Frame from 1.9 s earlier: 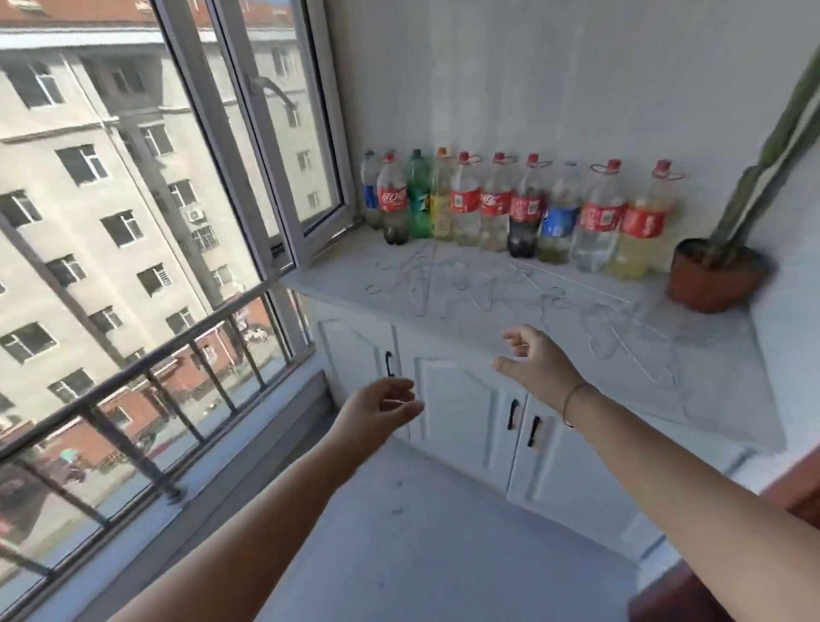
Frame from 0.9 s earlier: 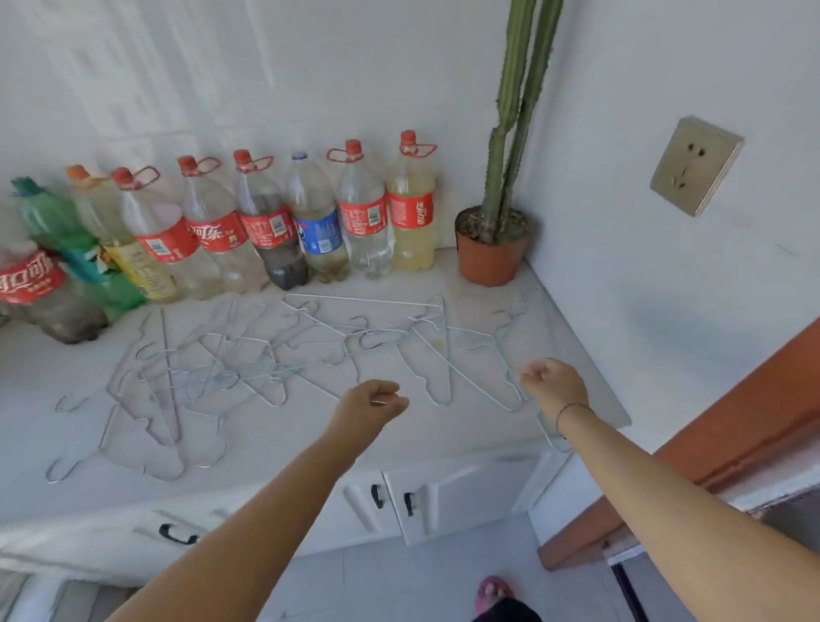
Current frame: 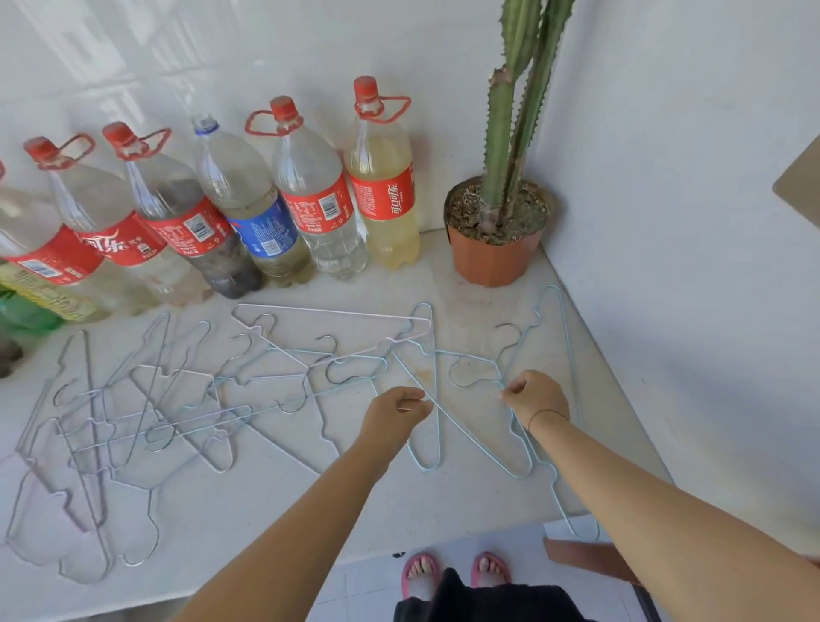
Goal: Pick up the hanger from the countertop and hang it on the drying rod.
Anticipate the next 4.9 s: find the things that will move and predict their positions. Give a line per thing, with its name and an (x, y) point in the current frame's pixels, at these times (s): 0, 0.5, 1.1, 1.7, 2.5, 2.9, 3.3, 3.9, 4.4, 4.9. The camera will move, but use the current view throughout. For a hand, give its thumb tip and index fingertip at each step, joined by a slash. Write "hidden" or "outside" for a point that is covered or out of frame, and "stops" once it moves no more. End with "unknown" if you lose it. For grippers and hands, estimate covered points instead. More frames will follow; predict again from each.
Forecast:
light blue wire hanger: (553, 400) (546, 402) (513, 407) (477, 405) (475, 394) (449, 425) (333, 540) outside hidden hidden
pale pink wire hanger: (336, 333) (336, 333) (323, 325) (326, 317) (332, 336) (308, 435) outside hidden hidden hidden
left hand: (430, 401)/(425, 395) (336, 363)/(338, 368) (331, 352)/(329, 353) (306, 328)/(311, 329) (299, 331)/(302, 329) (259, 396)/(265, 383) outside unknown
right hand: (507, 392)/(508, 395) (509, 386)/(505, 389) (492, 370)/(493, 376) (475, 359)/(472, 359) (490, 343)/(488, 345) (438, 365)/(435, 367) (282, 488)/(275, 492) unknown

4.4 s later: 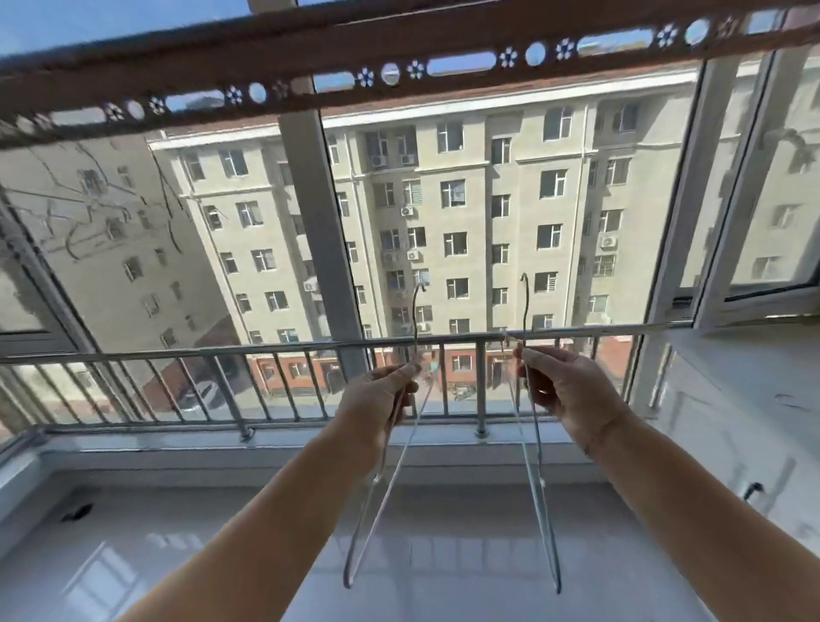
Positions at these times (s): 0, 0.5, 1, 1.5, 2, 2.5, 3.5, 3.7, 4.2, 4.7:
light blue wire hanger: (536, 449) (377, 355) (327, 248) (298, 220) (302, 225) (288, 223) hidden hidden hidden hidden
pale pink wire hanger: (388, 468) (257, 355) (227, 254) (212, 232) (215, 235) (229, 232) hidden hidden hidden hidden
left hand: (414, 369)/(421, 374) (270, 267)/(277, 276) (219, 173)/(227, 182) (204, 152)/(212, 162) (218, 172)/(224, 178) (212, 217)/(224, 220) (427, 368)/(434, 363) (515, 388)/(523, 379) outside outside
right hand: (521, 354)/(520, 353) (354, 267)/(349, 275) (297, 167)/(289, 175) (271, 146)/(264, 153) (278, 159)/(271, 167) (307, 199)/(303, 206) (510, 355)/(538, 343) (618, 395)/(657, 383) outside outside

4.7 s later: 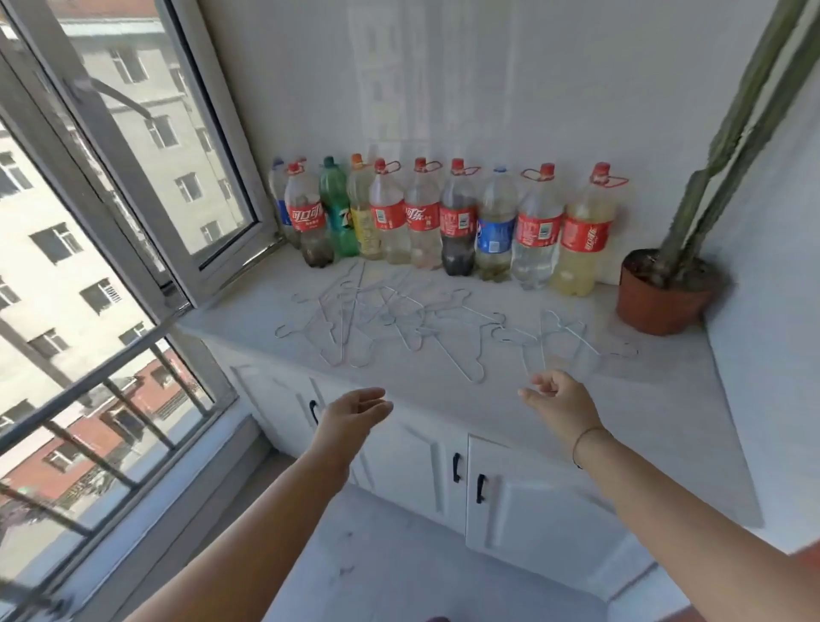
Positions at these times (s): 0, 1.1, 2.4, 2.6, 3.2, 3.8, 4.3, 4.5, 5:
pale blue wire hanger: (442, 321) (442, 321) (463, 324) (457, 315) (448, 300) (391, 357) (143, 569) outside hidden
light blue wire hanger: (570, 346) (570, 346) (552, 334) (549, 322) (527, 278) (442, 296) (204, 399) outside hidden
left hand: (389, 403)/(385, 390) (468, 310)/(468, 312) (472, 305)/(471, 306) (471, 298)/(473, 298) (449, 285)/(450, 279) (373, 324)/(373, 312) (38, 493)/(36, 469) outside unknown
right hand: (520, 391)/(528, 385) (589, 358)/(591, 371) (567, 323)/(564, 324) (560, 304)/(556, 305) (518, 252)/(516, 253) (420, 268)/(416, 270) (154, 369)/(150, 372) outside unknown

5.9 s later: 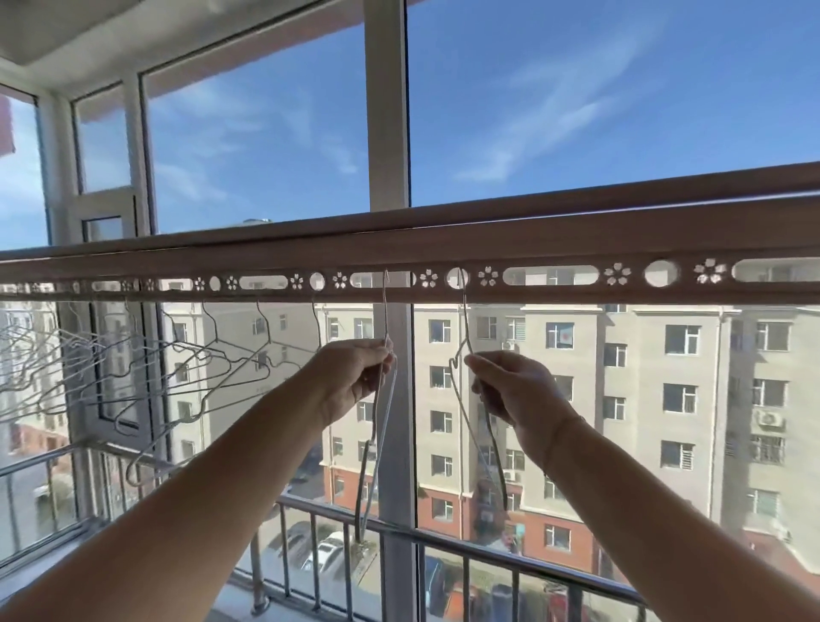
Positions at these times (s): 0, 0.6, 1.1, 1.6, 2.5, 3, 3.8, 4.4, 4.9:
left hand: (386, 355)/(397, 350) (371, 378)/(378, 384) (350, 590)/(362, 574) outside unknown
right hand: (469, 361)/(465, 365) (471, 380)/(467, 385) (501, 533)/(508, 519) outside unknown

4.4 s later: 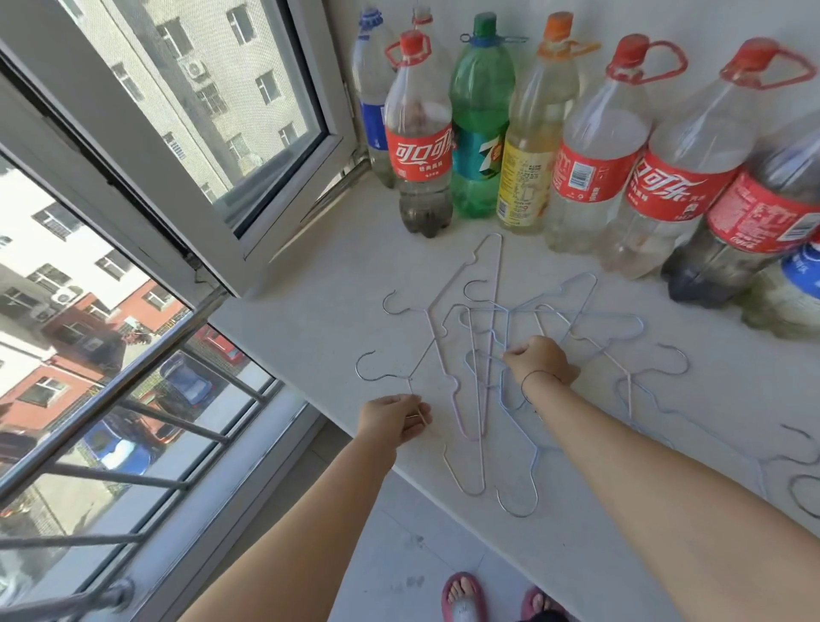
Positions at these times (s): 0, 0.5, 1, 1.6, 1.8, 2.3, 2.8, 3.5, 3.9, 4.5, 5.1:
whitish wire hanger: (452, 398) (447, 412) (485, 491) outside hidden hidden hidden hidden hidden hidden hidden
white wire hanger: (570, 359) (568, 375) (652, 411) hidden hidden hidden hidden hidden hidden hidden hidden
left hand: (421, 399)/(422, 403) (439, 391)/(443, 380) (508, 505)/(502, 471) unknown
right hand: (513, 352)/(513, 354) (546, 346)/(540, 343) (661, 419)/(650, 407) unknown

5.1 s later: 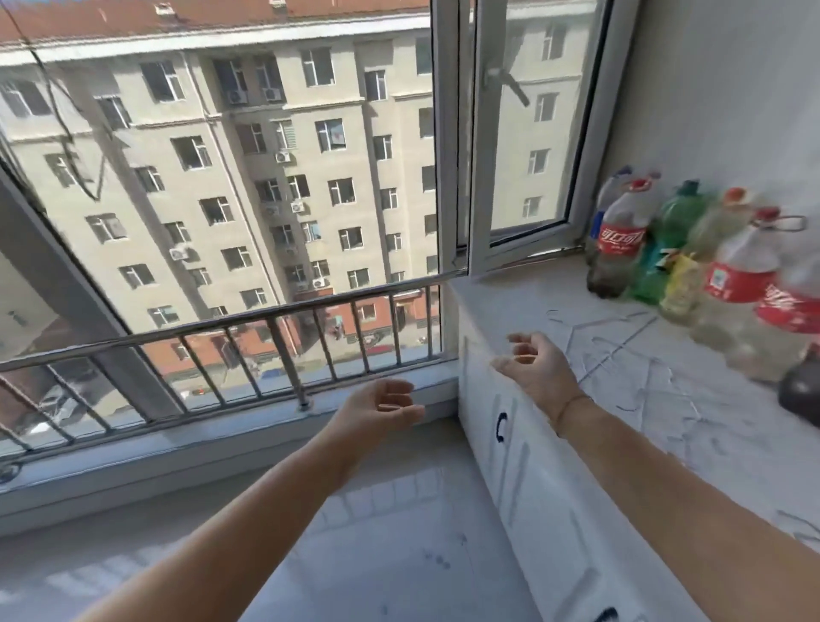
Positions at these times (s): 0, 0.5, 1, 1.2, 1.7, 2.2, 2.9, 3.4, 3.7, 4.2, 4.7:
lavender blue wire hanger: hidden (611, 400) (611, 400) (611, 400) (620, 409) (589, 395) (576, 397) (570, 386) (577, 372) (466, 307) (250, 187)
pale lavender wire hanger: hidden (650, 367) (650, 367) (650, 367) (650, 367) (650, 367) (647, 371) (653, 373) (643, 372) (561, 288) (358, 161)
left hand: (424, 409)/(416, 388) (545, 401)/(532, 390) (572, 382)/(563, 379) (593, 398)/(585, 396) (574, 392)/(567, 392) (577, 370)/(574, 375) (580, 376)/(583, 375) (588, 363)/(591, 361) (584, 342)/(589, 338) (476, 250)/(483, 243) (223, 85)/(234, 80)
right hand: (493, 355)/(505, 336) (646, 412)/(658, 404) (646, 400)/(648, 393) (646, 398)/(650, 392) (615, 417)/(614, 417) (591, 377)/(590, 377) (640, 397)/(641, 391) (652, 377)/(652, 376) (648, 340)/(651, 345) (560, 241)/(542, 242) (342, 76)/(319, 68)

